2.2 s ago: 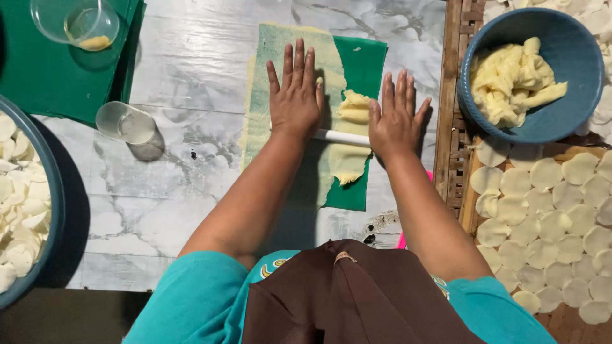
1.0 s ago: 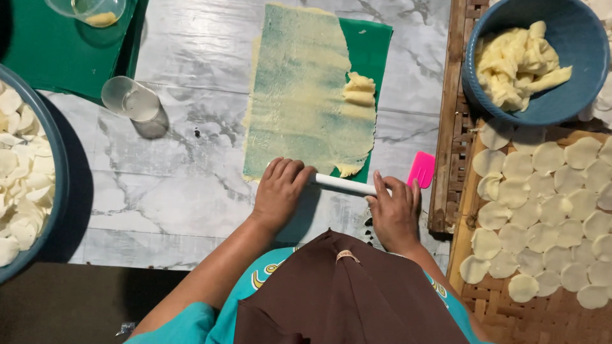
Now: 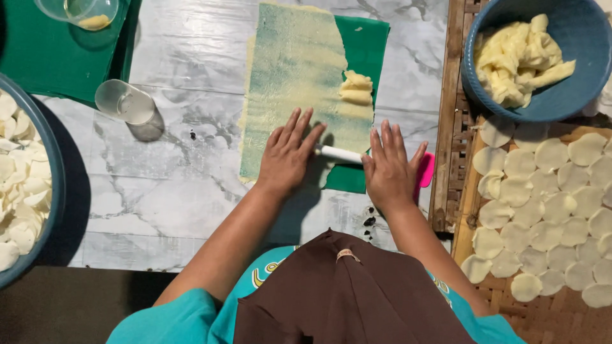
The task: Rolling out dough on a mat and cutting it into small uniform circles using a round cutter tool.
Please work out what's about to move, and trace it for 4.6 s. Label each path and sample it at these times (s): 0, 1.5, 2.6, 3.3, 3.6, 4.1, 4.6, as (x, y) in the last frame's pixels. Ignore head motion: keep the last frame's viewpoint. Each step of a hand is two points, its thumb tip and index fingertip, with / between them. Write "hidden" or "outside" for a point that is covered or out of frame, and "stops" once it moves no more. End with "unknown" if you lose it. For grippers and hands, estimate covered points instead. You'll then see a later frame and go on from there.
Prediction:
white rolling pin: (342, 155) (349, 157) (358, 137) (355, 123) (355, 109) (355, 87) (349, 107)
left hand: (315, 148)/(323, 124) (322, 119)/(308, 95) (333, 138)/(320, 106) (331, 108)/(326, 80) (333, 86)/(323, 54) (333, 54)/(317, 27) (321, 105)/(325, 72)
right hand: (364, 153)/(373, 130) (383, 134)/(393, 113) (378, 142)/(399, 117) (371, 115)/(392, 87) (378, 89)/(398, 65) (376, 69)/(400, 47) (369, 124)/(373, 103)

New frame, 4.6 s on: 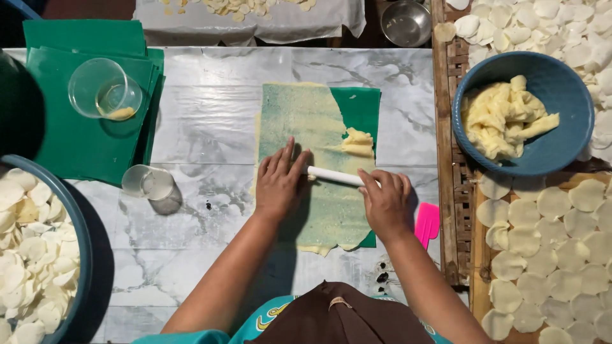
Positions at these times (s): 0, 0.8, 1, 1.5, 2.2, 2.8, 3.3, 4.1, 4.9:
white rolling pin: (337, 177) (344, 154) (346, 145) (337, 160) (340, 145) (343, 122) (345, 120) (342, 122) (338, 101)
left hand: (309, 178)/(309, 149) (323, 138)/(313, 112) (323, 121)/(313, 95) (316, 138)/(302, 109) (323, 120)/(307, 96) (317, 94)/(306, 70) (316, 113)/(320, 105) (317, 87)/(302, 56) (310, 66)/(293, 39)
right hand: (359, 190)/(359, 170) (362, 150)/(383, 127) (365, 131)/(385, 111) (351, 163)/(369, 133) (373, 147)/(360, 130) (355, 112)/(373, 88) (375, 128)/(370, 101) (360, 92)/(380, 67) (354, 69)/(372, 45)

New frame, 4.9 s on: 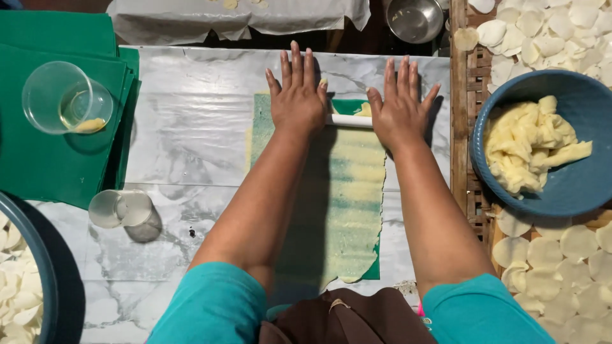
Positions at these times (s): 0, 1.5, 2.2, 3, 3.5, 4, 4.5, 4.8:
white rolling pin: (352, 121) (348, 115) (350, 86) (338, 124) (334, 99) (340, 85) (347, 81) (357, 140)
left hand: (322, 82)/(304, 50) (324, 106)/(310, 78) (316, 81)/(318, 75) (311, 92)/(295, 60) (317, 90)/(300, 63) (315, 49)/(296, 18) (320, 39)/(302, 12) (334, 126)/(327, 93)
right hand: (373, 89)/(393, 61) (372, 86)/(395, 50) (385, 68)/(389, 64) (358, 94)/(374, 62) (353, 90)/(377, 59) (350, 56)/(367, 24) (401, 90)/(386, 74) (412, 154)/(392, 135)

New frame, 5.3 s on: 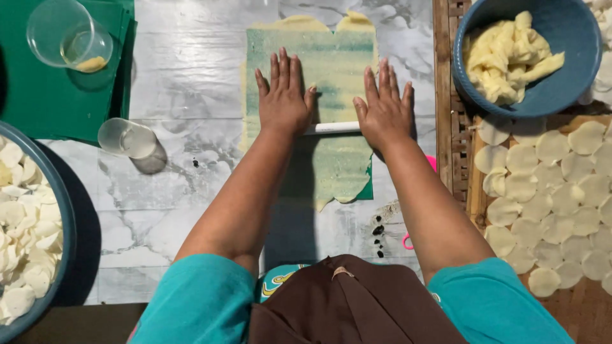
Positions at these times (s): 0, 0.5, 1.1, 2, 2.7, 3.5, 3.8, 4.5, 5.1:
white rolling pin: (337, 127) (334, 166) (320, 165) (324, 216) (362, 159) (361, 149) (352, 142) (349, 154) (342, 194)
small scrap of yellow dough: (356, 21) (356, 21) (341, 12) (356, 153) (362, 147) (368, 141) (368, 141) hidden hidden
left hand: (315, 89)/(295, 57) (310, 177)/(314, 146) (298, 176)/(299, 157) (294, 216)/(303, 204) (344, 157)/(352, 148) (344, 141)/(339, 113) (343, 103)/(334, 73) (335, 134)/(327, 103) (327, 182)/(320, 151)
right hand: (356, 98)/(369, 70) (359, 137)/(363, 133) (343, 14)/(351, 5) (355, 166)/(362, 151) (393, 175)/(389, 153) (372, 155)/(393, 128) (387, 116)/(401, 98) (383, 148)/(399, 124) (375, 195)/(390, 171)

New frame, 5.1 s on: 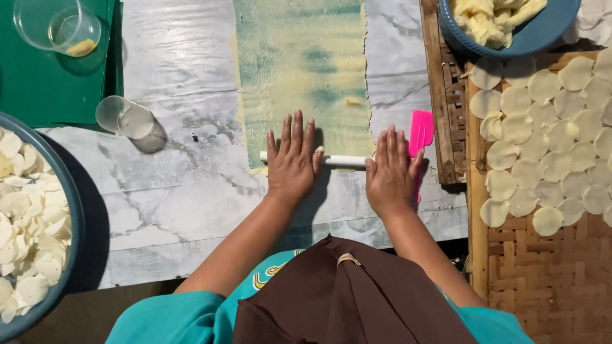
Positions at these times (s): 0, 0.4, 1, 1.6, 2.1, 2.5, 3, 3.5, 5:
white rolling pin: (337, 161) (332, 149) (324, 112) (313, 88) (309, 74) (307, 43) (300, 28) (298, 6) (409, 83)
left hand: (321, 150)/(311, 119) (296, 154)/(302, 146) (279, 69)/(264, 42) (266, 50)/(246, 21) (273, 40)/(247, 9) outside outside outside (256, 139)/(237, 116)
right hand: (370, 159)/(383, 133) (368, 161)/(365, 140) (344, 60)/(355, 32) (329, 38)/(341, 5) (324, 22)/outside outside outside outside (406, 144)/(424, 120)

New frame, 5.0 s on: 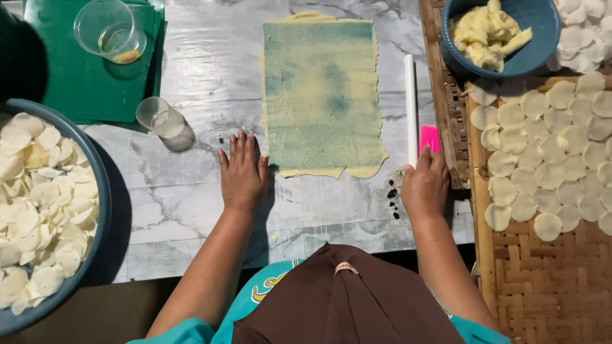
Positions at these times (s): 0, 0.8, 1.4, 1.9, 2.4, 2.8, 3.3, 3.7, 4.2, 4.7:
small clear cup cutter: (160, 118) (160, 118) (163, 144) (322, 188) (371, 165) (357, 154) (356, 152) (352, 155) (354, 150) (347, 151)
left hand: (268, 156)/(251, 134) (225, 162)/(189, 158) (190, 144)/(141, 139) (325, 200)/(312, 168) (329, 186)/(316, 153) (237, 144)/(206, 131) (242, 146)/(209, 132) stops
right hand: (408, 169)/(425, 147) (415, 194)/(422, 192) (398, 195)/(400, 181) (345, 193)/(354, 153) (368, 189)/(382, 153) (360, 176)/(367, 144) (358, 169)/(363, 133) (350, 169)/(353, 133) (339, 141)/(347, 142) (335, 156)/(349, 130)

